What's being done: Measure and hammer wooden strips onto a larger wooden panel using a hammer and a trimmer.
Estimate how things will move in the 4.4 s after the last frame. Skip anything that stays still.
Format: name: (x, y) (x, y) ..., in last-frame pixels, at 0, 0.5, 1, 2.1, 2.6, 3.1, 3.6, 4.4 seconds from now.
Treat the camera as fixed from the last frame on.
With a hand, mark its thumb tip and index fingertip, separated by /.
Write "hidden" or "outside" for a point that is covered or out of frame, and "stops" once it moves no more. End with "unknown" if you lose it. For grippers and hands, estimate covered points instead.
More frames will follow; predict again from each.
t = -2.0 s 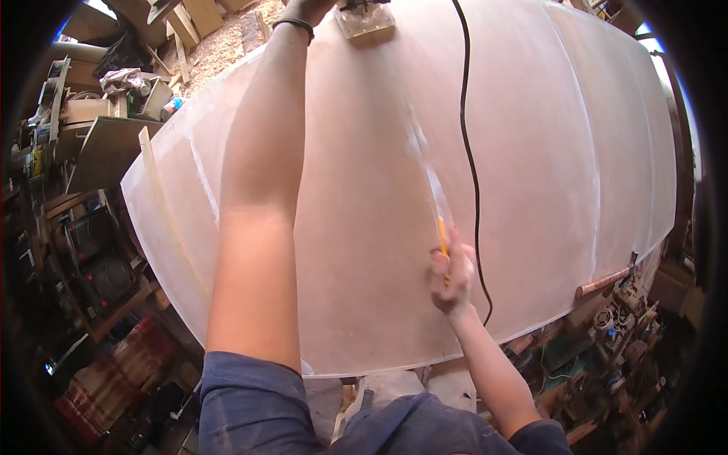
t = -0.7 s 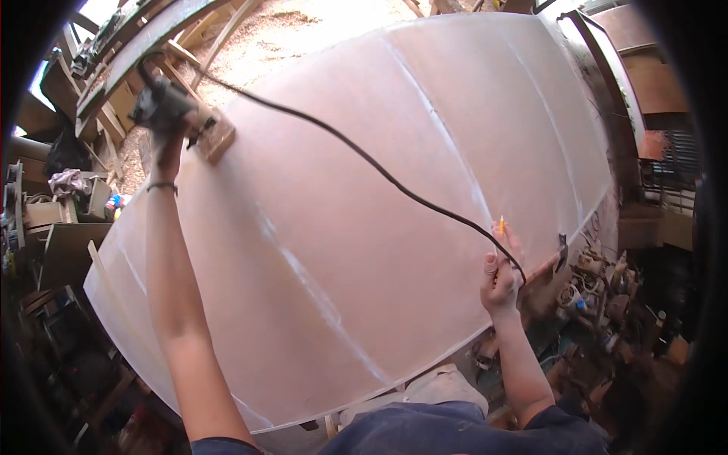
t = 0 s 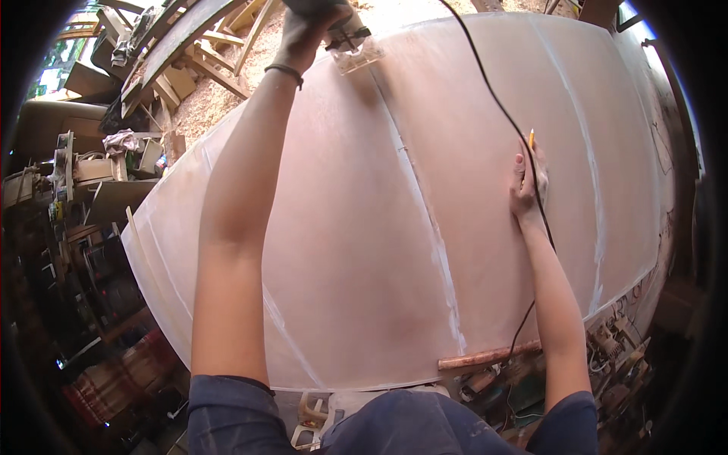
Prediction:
teal corded electric trimmer: (339, 23) (355, 39) (357, 47) (364, 42) (369, 54) (364, 380) (357, 359) (456, 371)
yellow pencil: (531, 141) (532, 137) (532, 139) hidden (551, 362) (593, 265) (476, 425) (518, 413)
claw hammer with wooden handle: (491, 356) (491, 356) (491, 356) (491, 356) (491, 356) (560, 310) (586, 273) (586, 273)
left hand: (342, 13)/(336, 2) (353, 3)/outside (357, 9)/(349, 2) (364, 12)/(361, 3) (367, 26)/(362, 17) (362, 381)/(372, 358) (377, 369)/(369, 349) (472, 375)/(470, 362)
right hand: (521, 153)/(523, 134) (521, 150)/(521, 136) (519, 151)/(520, 136) (323, 84)/(327, 85) (538, 345)/(544, 346) (572, 265)/(589, 244) (490, 421)/(480, 427) (517, 407)/(510, 409)

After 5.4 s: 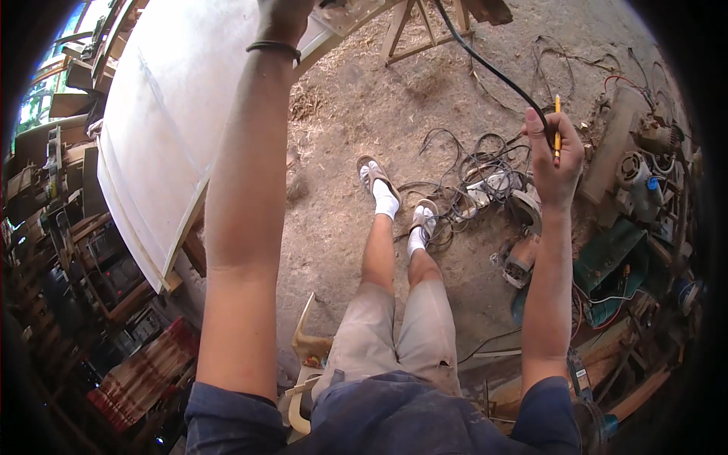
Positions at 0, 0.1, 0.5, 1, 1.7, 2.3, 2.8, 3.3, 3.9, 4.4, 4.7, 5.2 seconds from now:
teal corded electric trimmer: (330, 9) (333, 9) (333, 9) (341, 9) outside outside hidden hidden hidden hidden hidden hidden
yellow pencil: (557, 131) (560, 130) (554, 123) (548, 123) (532, 152) (516, 177) (585, 49) (586, 81) (563, 127) (547, 109) (564, 47) outside
right hand: (532, 112)/(537, 130) (530, 111)/(536, 124) (526, 106)/(526, 109) (525, 106)/(521, 101) (335, 61)/(339, 49) (501, 185)/(497, 184) (579, 37)/(587, 45) (587, 77)/(585, 76) (565, 128)/(560, 126) (558, 110)/(548, 109) (562, 38)/(552, 35) outside

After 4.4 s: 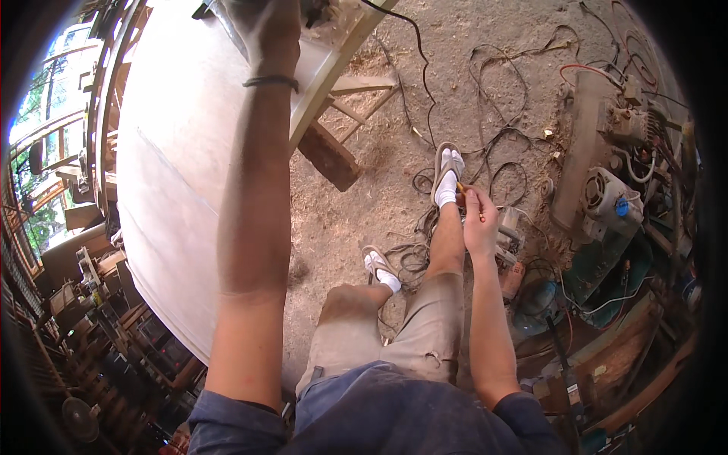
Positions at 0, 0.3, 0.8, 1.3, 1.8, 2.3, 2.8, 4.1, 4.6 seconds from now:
teal corded electric trimmer: (318, 14) outside outside (306, 23) (125, 81) outside outside stops
yellow pencil: (463, 190) (436, 159) (343, 69) outside outside outside stops
left hand: outside outside outside (329, 35)/(298, 10) (140, 76)/(121, 64) outside stops
right hand: (473, 190)/(466, 185) (429, 150)/(423, 141) (337, 86)/(341, 72) outside outside outside outside outside outside

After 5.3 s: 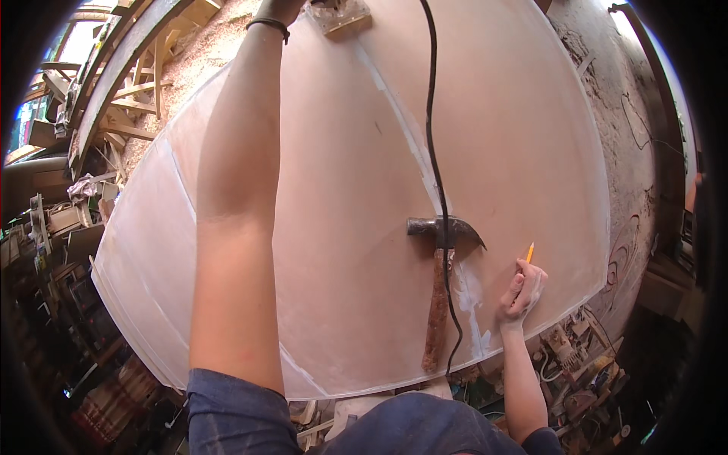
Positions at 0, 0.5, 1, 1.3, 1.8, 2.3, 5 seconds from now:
teal corded electric trimmer: (337, 14) (335, 14) (334, 11) (338, 2) (334, 5) (308, 161) (328, 371)
yellow pencil: (529, 257) (528, 258) (523, 242) (514, 273) (498, 312) (486, 338) hidden
left hand: outside outside outside outside outside (340, 147)/(323, 105) (323, 424)/(320, 418)
right hand: (520, 272)/(520, 261) (520, 273)/(520, 262) (511, 255)/(518, 231) (321, 73)/(323, 64) (324, 89)/(327, 75) (471, 342)/(485, 328) unknown

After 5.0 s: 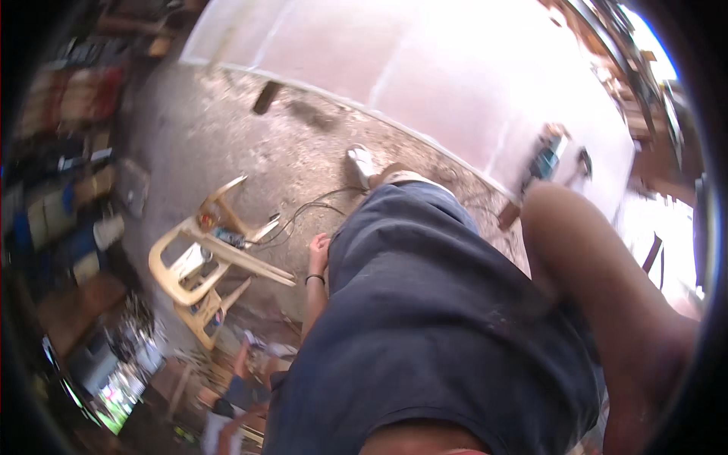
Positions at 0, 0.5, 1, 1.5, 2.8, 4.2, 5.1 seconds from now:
claw hammer with wooden handle: (578, 171) (578, 171) (578, 171) (572, 182) (339, 93) (294, 88) (280, 105)
long thin wooden strip: (237, 28) (237, 28) (237, 28) (237, 28) outside (267, 1) (260, 11)
left hand: (327, 238)/(323, 231) (333, 238)/(332, 230) (345, 198)/(342, 190) (351, 225)/(347, 218) (230, 87)/(218, 82) (259, 94)/(258, 87) (253, 85)/(257, 84)

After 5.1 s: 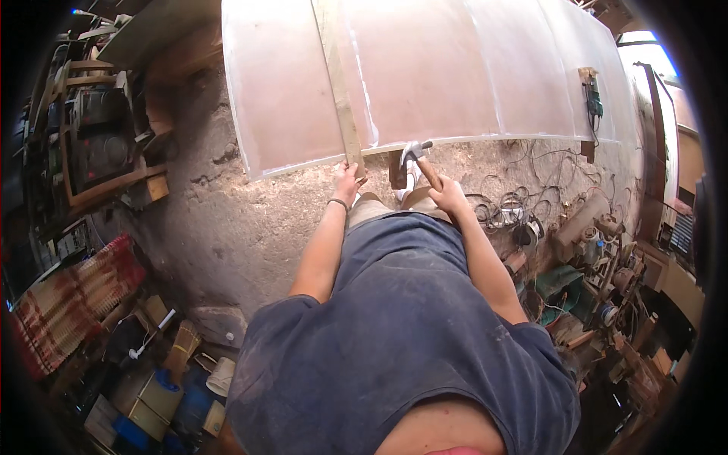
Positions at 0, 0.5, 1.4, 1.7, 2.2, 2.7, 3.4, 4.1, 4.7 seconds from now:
claw hammer with wooden handle: (425, 168) (416, 175) (421, 187) (425, 186) (423, 131) (425, 121) (425, 123) (427, 126) (436, 128)
long thin wooden strip: (339, 80) (338, 84) (340, 87) (339, 83) (349, 60) outside outside (345, 60) (336, 90)
left hand: (354, 162)/(354, 159) (352, 160)/(354, 159) (352, 159)/(356, 158) (353, 157)/(355, 156) (338, 96)/(365, 84) (338, 6)/outside outside (330, 89)/(357, 76) (350, 163)/(349, 158)
right hand: (432, 190)/(436, 184) (428, 199)/(434, 194) (432, 205)/(437, 208) (432, 205)/(438, 207) (424, 152)/(432, 142) (436, 155)/(444, 143) (440, 160)/(444, 154) (439, 162)/(443, 158) (446, 167)/(450, 162)

